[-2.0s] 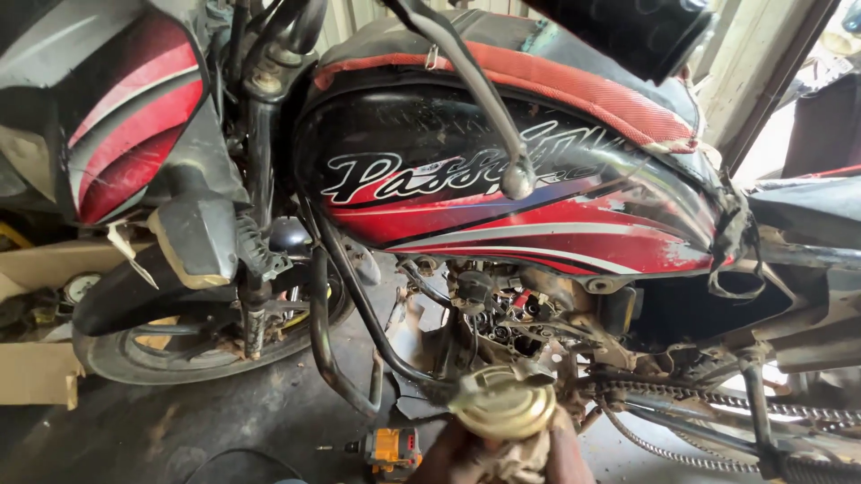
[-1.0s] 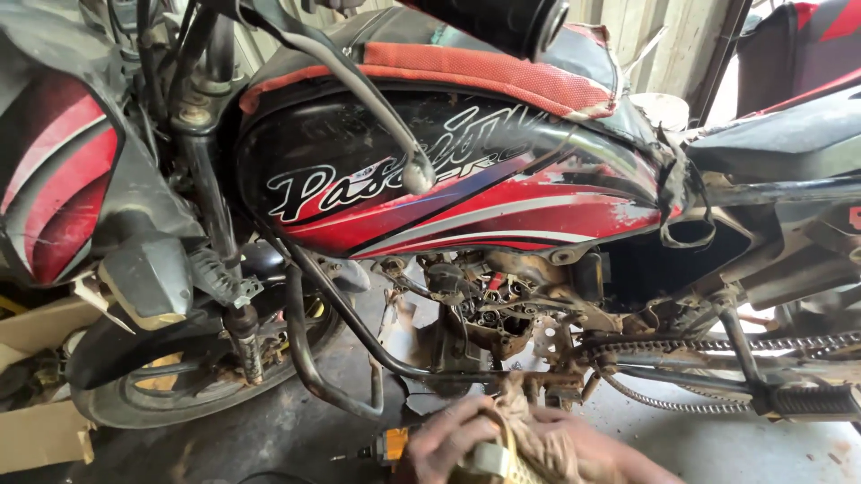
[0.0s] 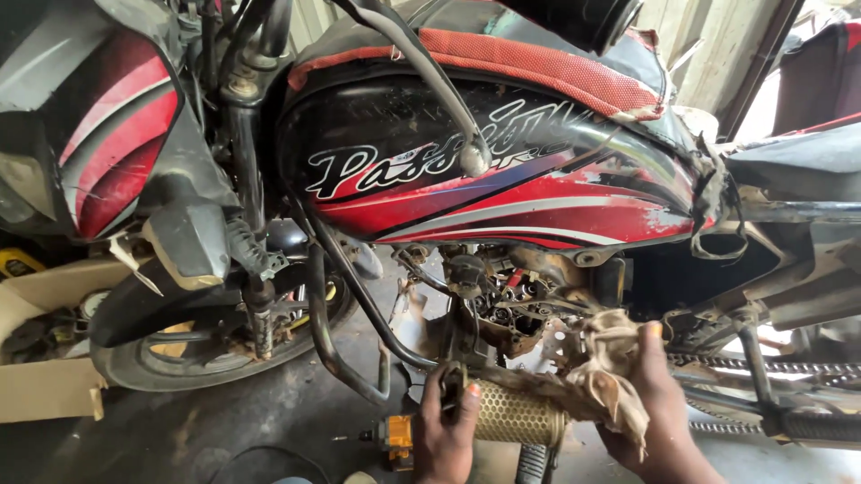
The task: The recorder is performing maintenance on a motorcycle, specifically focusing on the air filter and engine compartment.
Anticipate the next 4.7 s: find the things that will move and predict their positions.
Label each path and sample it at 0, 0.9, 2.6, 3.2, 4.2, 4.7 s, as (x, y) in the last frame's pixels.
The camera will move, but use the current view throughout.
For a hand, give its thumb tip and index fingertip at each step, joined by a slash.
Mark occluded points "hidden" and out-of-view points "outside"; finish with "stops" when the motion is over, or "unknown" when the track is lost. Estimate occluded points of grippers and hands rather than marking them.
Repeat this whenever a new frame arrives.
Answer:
gold cylindrical mesh air filter: (511, 414) (497, 379) (464, 384) (447, 386) (501, 394) (482, 373)
dirty brown rag: (605, 376) (604, 360) (571, 369) (543, 387) (498, 452) (507, 459)
left hand: (474, 389)/(454, 367) (432, 379)/(464, 370) (414, 429)/(413, 388) (395, 377)/(421, 366) (424, 385)/(454, 361) (459, 393)/(430, 348)
right hand: (654, 330)/(603, 342) (627, 327)/(591, 332) (563, 388)/(568, 385) (547, 414)/(537, 366) (499, 432)/(494, 415) (533, 452)/(517, 436)

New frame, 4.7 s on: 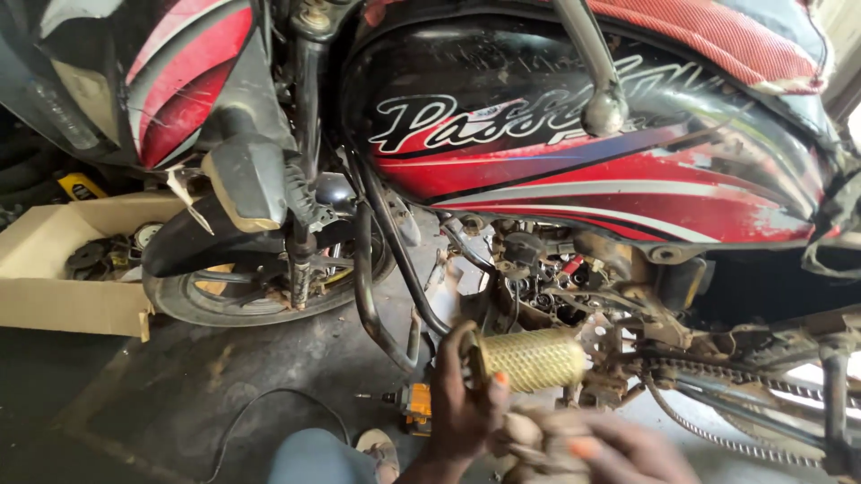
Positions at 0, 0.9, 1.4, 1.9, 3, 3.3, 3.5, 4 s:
gold cylindrical mesh air filter: (527, 360) (563, 416) (503, 405) hidden (550, 369) (515, 381) (505, 371) (488, 359)
dirty brown rag: (538, 449) (622, 357) (657, 373) (632, 383) (600, 391) (630, 390) (611, 370) (646, 345)
left hand: (502, 378)/(474, 327) (507, 399)/(507, 357) (443, 410)/(467, 381) unknown
right hand: (567, 447)/(550, 428) (643, 357)/(623, 348) (711, 355)/(686, 335) (687, 355)/(661, 338) (565, 411)/(589, 345) (629, 380)/(614, 361) (637, 381)/(611, 345) (671, 323)/(656, 315)

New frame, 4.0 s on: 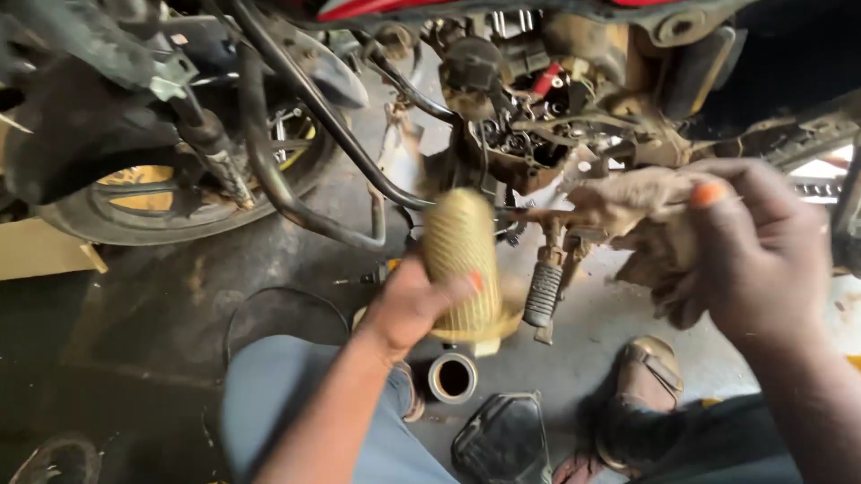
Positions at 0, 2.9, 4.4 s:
gold cylindrical mesh air filter: (464, 266) (524, 393) (524, 393)
dirty brown rag: (652, 229) hidden outside
left hand: (426, 258)/(451, 241) (472, 310)/(458, 271) (490, 349)/(490, 302)

